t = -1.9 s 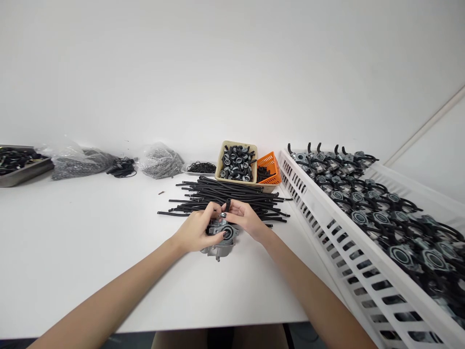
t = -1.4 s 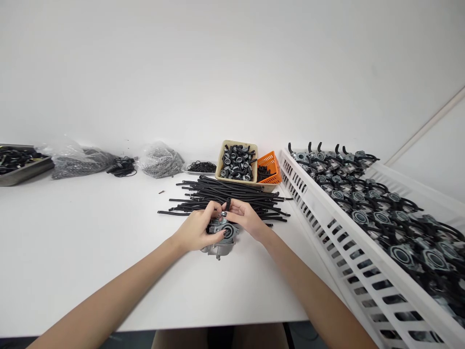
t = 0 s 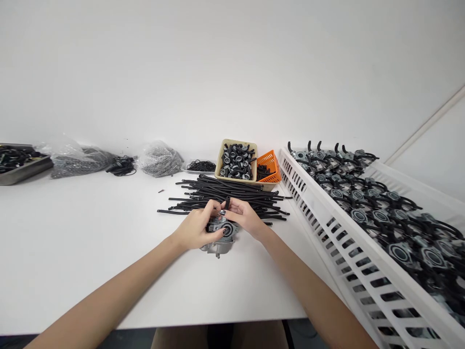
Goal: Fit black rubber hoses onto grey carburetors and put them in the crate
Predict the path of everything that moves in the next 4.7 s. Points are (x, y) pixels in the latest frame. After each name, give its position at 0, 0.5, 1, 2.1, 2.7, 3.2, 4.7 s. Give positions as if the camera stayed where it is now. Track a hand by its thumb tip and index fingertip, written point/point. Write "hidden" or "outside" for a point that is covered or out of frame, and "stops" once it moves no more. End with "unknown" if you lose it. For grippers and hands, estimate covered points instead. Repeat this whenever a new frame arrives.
left hand: (224, 228)/(218, 214) (223, 228)/(219, 214) (224, 228)/(218, 214) (223, 227)/(219, 214) (223, 227)/(220, 213) (223, 231)/(220, 214) (222, 237)/(222, 202)

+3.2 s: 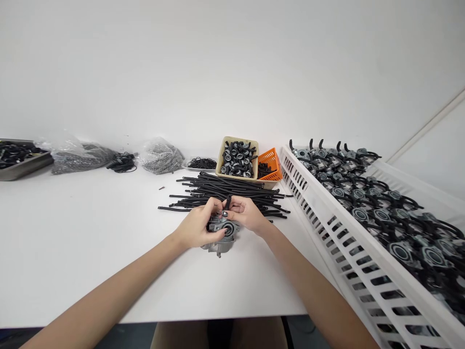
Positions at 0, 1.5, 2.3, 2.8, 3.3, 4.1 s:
grey carburetor: (222, 232) (222, 235) (227, 220) (216, 208) (214, 204) (210, 200)
left hand: (224, 228)/(220, 212) (223, 234)/(223, 199) (224, 222)/(228, 198) (211, 201)/(215, 193) (207, 196)/(210, 189) (205, 193)/(205, 186)
right hand: (221, 215)/(223, 208) (223, 220)/(224, 212) (230, 207)/(235, 194) (236, 199)/(236, 191) (239, 198)/(237, 198) (247, 190)/(249, 186)

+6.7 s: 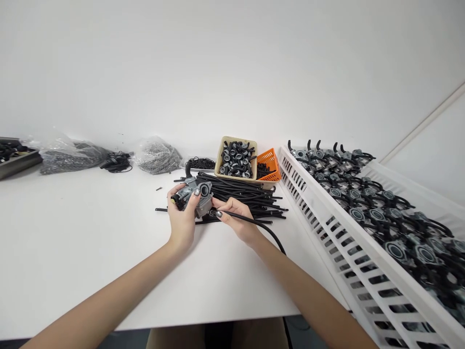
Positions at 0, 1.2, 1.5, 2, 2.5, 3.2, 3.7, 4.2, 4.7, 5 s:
grey carburetor: (196, 197) (207, 202) (209, 203) (211, 209) (214, 203) (199, 194) (204, 196) (204, 200) stops
black rubber hose: (256, 223) (219, 187) (217, 185) (199, 185) (192, 205) (207, 196) (209, 197) (209, 199) stops
left hand: (196, 193)/(184, 186) (204, 195)/(199, 191) (197, 187)/(205, 189) (203, 193)/(216, 198) (206, 193)/(216, 190) (201, 189)/(192, 178) (203, 192)/(196, 182) (203, 193)/(198, 184) stops
right hand: (218, 214)/(223, 215) (216, 210)/(222, 191) (214, 214)/(222, 199) (209, 233)/(221, 183) (218, 215)/(228, 180) (215, 213)/(216, 214) (220, 209)/(222, 210) (223, 211)/(222, 217) (224, 211)/(223, 218) (223, 214)/(220, 221)

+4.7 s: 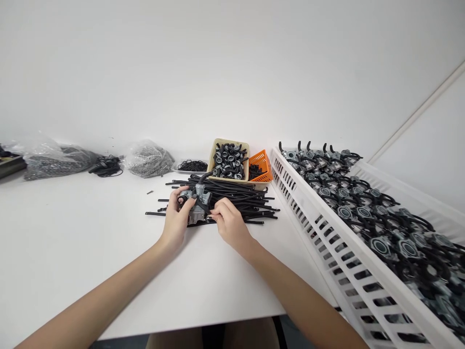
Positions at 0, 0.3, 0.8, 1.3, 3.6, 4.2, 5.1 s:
grey carburetor: (196, 204) (196, 203) (197, 204) (194, 203) outside (314, 172) (312, 174)
black rubber hose: (201, 203) (200, 204) (202, 203) (200, 203) outside hidden hidden
right hand: (214, 213)/(213, 220) (214, 216)/(210, 223) (217, 211)/(214, 218) (215, 213)/(210, 217) outside (311, 178)/(309, 164) (306, 178)/(311, 160)

